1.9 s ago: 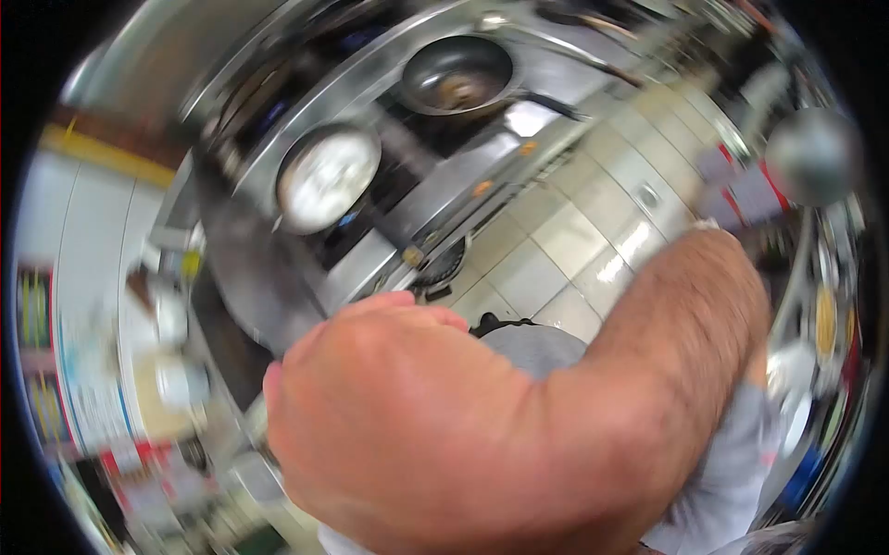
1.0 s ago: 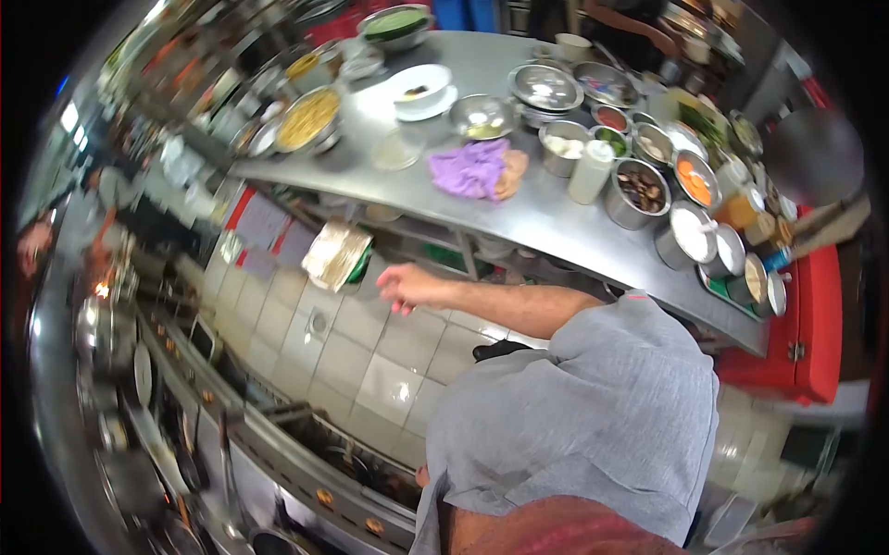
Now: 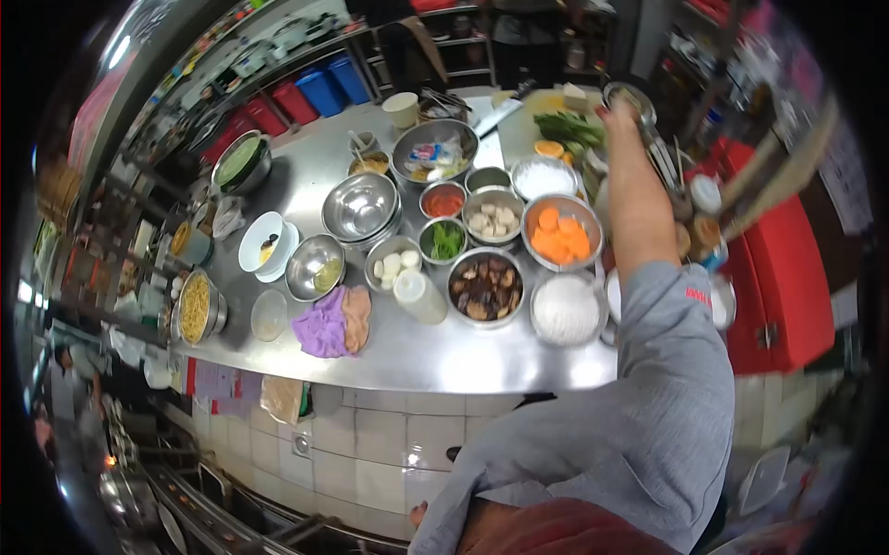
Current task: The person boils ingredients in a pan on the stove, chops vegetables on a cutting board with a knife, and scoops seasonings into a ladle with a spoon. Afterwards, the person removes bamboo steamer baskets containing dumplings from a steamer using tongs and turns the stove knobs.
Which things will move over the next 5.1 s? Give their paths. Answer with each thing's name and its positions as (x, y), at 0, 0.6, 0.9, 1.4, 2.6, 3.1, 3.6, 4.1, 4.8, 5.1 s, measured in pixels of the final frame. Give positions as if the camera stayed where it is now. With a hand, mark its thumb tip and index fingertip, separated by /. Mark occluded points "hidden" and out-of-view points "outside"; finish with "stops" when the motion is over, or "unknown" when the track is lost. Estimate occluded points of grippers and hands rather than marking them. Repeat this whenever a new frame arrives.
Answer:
steel bowl for broccoli, tofu and meat: (629, 103) (629, 106) (628, 106) (497, 33) (366, 442) outside outside outside outside outside
steel bowl of chopped cabbage: hidden hidden hidden hidden (349, 352) (375, 346) (375, 346) hidden hidden hidden
left hand: (432, 501)/(424, 496) (468, 507)/(457, 517) (474, 512)/(461, 522) (384, 454)/(365, 456) (362, 459)/(367, 437) outside outside outside unknown
right hand: (612, 90)/(618, 92) (634, 116)/(625, 115) (632, 114)/(628, 116) (528, 46)/(522, 45) (382, 356)/(380, 349) (400, 396)/(410, 397) outside outside outside outside

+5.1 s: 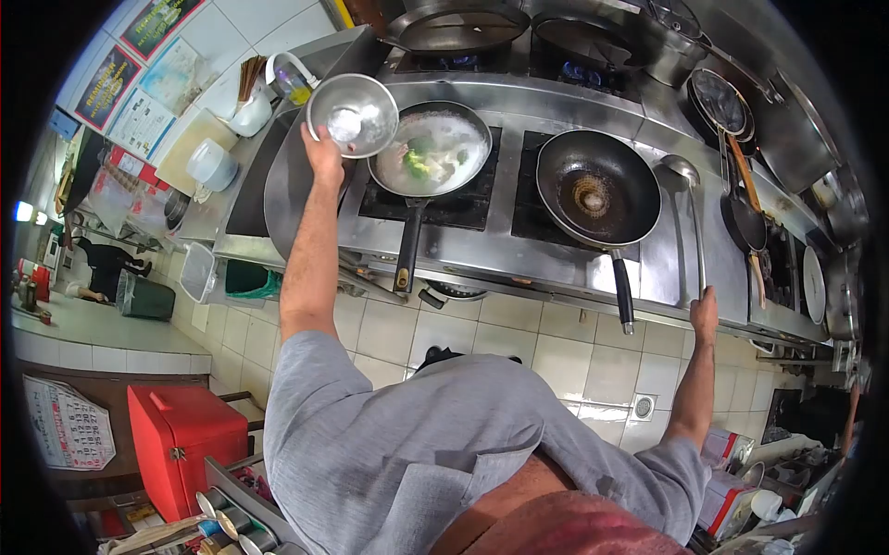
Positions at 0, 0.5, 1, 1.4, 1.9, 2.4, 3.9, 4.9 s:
steel bowl for broccoli, tofu and meat: (353, 115) (354, 102) (399, 104) (368, 80) (238, 132) (317, 195) hidden hidden
long steel ladle with dark handle: (699, 239) (628, 231) (475, 227) (483, 223) (491, 205) (442, 217) (434, 224) (435, 238)
left hand: (318, 124)/(306, 119) (312, 102)/(322, 94) (373, 98)/(371, 75) (356, 84)/(341, 58) (222, 148)/(228, 146) (312, 194)/(307, 198) (383, 169)/(382, 161) (394, 178)/(393, 165)
right hand: (698, 303)/(704, 292) (587, 339)/(605, 311) (426, 295)/(451, 263) (459, 310)/(480, 275) (459, 257)/(476, 229) (402, 267)/(424, 246) (405, 297)/(425, 267) (411, 301)/(434, 279)

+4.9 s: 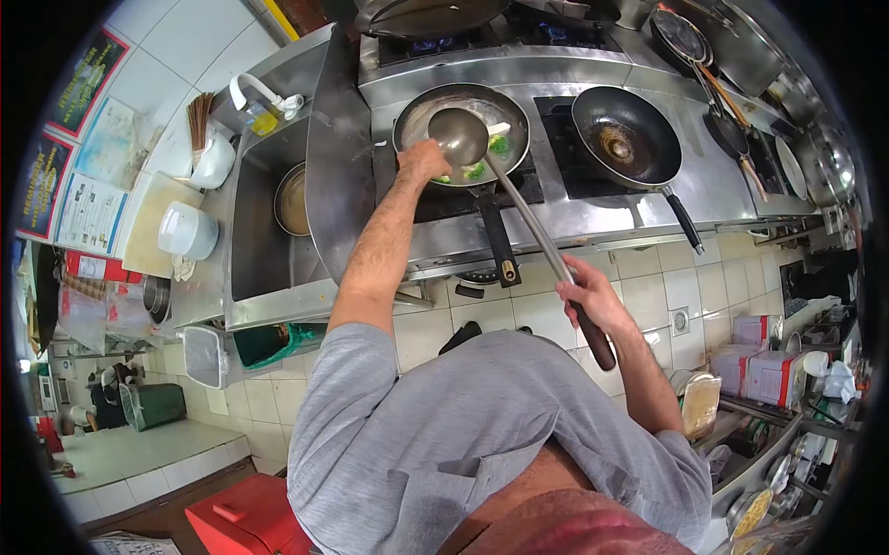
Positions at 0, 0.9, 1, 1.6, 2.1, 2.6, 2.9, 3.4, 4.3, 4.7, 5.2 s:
long steel ladle with dark handle: (529, 219) (515, 170) (515, 170) (515, 170) (515, 170) (515, 170) hidden hidden hidden hidden hidden
large broccoli floret: (442, 178) (463, 116) (459, 119) (463, 118) (456, 106) (713, 370) (644, 549) outside outside outside outside
left hand: (445, 170)/(436, 158) (456, 126)/(452, 115) (453, 127)/(449, 116) (454, 136)/(451, 115) (452, 116)/(446, 102) (699, 376)/(715, 361) outside/(650, 554) outside outside outside outside
right hand: (558, 286)/(558, 258) (464, 130)/(457, 105) (457, 135)/(449, 117) (460, 129)/(460, 112) (470, 123)/(476, 90) (715, 388)/(719, 360) outside/(653, 547) outside outside outside outside

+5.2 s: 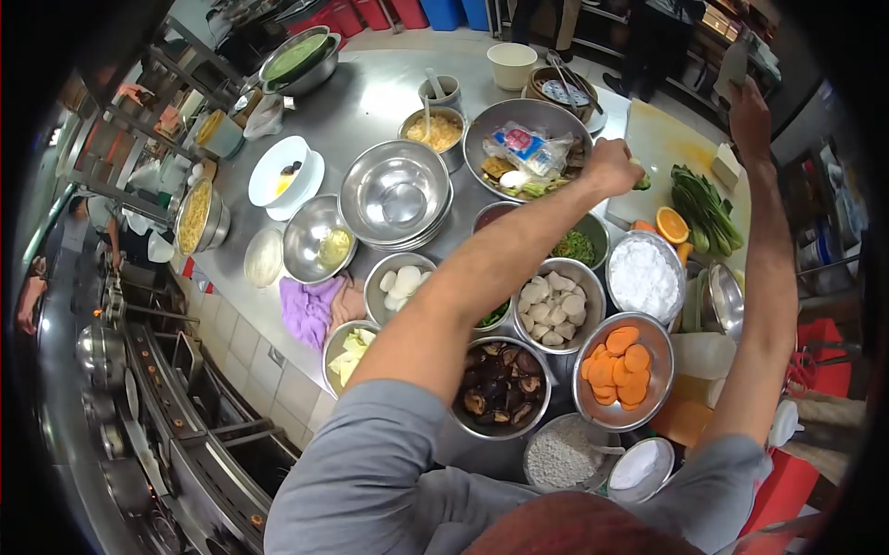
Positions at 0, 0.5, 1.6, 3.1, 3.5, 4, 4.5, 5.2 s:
large broccoli floret: (639, 178) (634, 176) hidden (646, 181) (645, 175) (652, 175) (647, 168) (653, 191)
chef's knife with black handle: (733, 72) (710, 129) (719, 147) (686, 255) (674, 241) (709, 271) (704, 178) (691, 172)
left hand: (637, 174)/(621, 159) (633, 172)/(630, 143) (714, 214)/(718, 192) (641, 176)/(643, 169) (635, 176)/(636, 168) (638, 187)/(645, 174) (644, 176)/(635, 165) (646, 206)/(653, 174)
right hand: (729, 83)/(734, 77) (721, 68)/(720, 53) (705, 157)/(698, 166) (693, 297)/(697, 258) (686, 276)/(683, 243) (719, 297)/(717, 263) (718, 224)/(712, 195) (706, 223)/(704, 195)

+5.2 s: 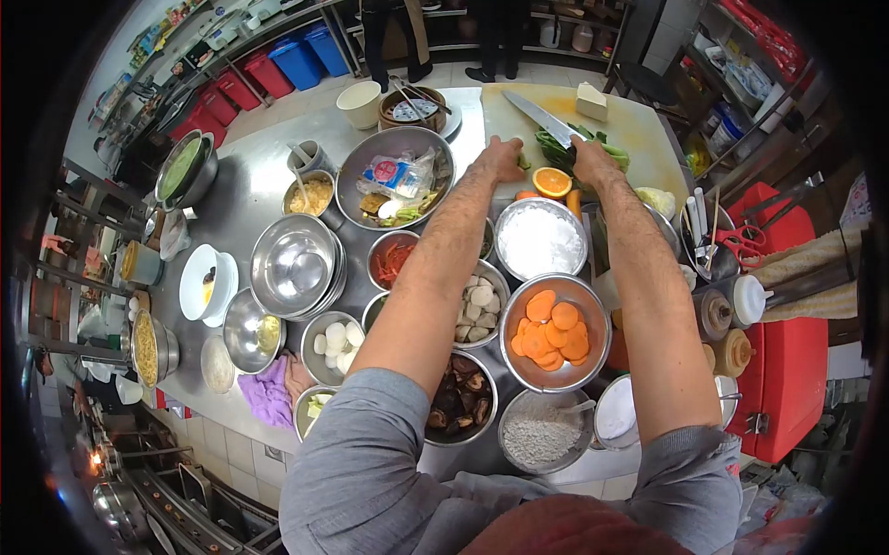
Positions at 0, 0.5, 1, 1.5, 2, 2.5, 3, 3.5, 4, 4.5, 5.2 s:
large broccoli floret: (522, 160) (504, 166) (199, 375) outside hidden hidden hidden hidden hidden hidden hidden
chef's knife with black handle: (550, 125) (517, 132) (495, 188) hidden hidden hidden hidden hidden hidden hidden hidden
left hand: (520, 176)/(517, 144) (505, 171)/(494, 153) (218, 396)/(191, 375) outside outside outside outside outside outside outside outside
right hand: (584, 163)/(572, 139) (566, 154)/(559, 139) (563, 136)/(554, 115) (167, 442)/(138, 430) outside outside outside outside outside stops

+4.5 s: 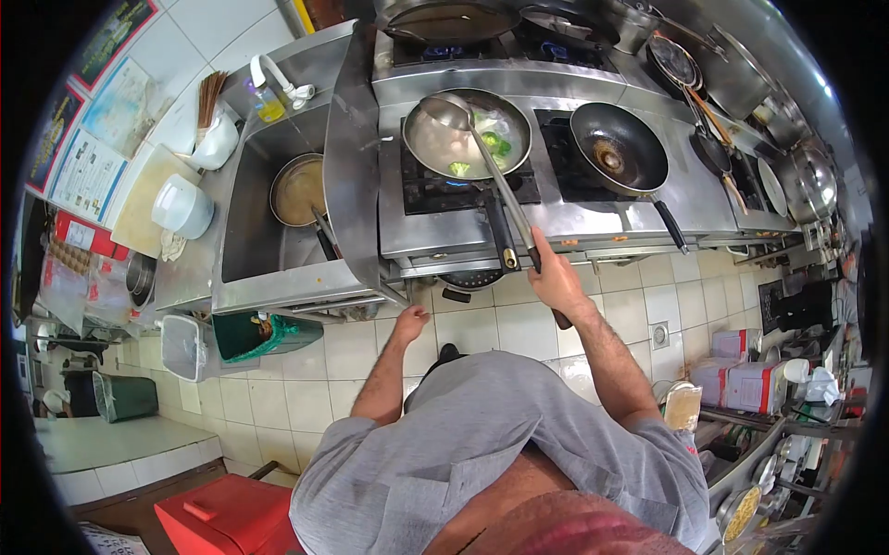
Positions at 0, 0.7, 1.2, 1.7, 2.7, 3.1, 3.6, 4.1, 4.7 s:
long steel ladle with dark handle: (506, 194) (515, 192) (555, 213) (572, 409) outside outside outside stops
left hand: (429, 315)/(423, 311) (443, 321)/(434, 315) (476, 317)/(480, 308) (527, 417)/(564, 383) outside outside outside outside outside
right hand: (535, 273)/(539, 228) (546, 266)/(549, 221) (536, 307)/(565, 267) (512, 435)/(555, 419) outside outside outside outside outside

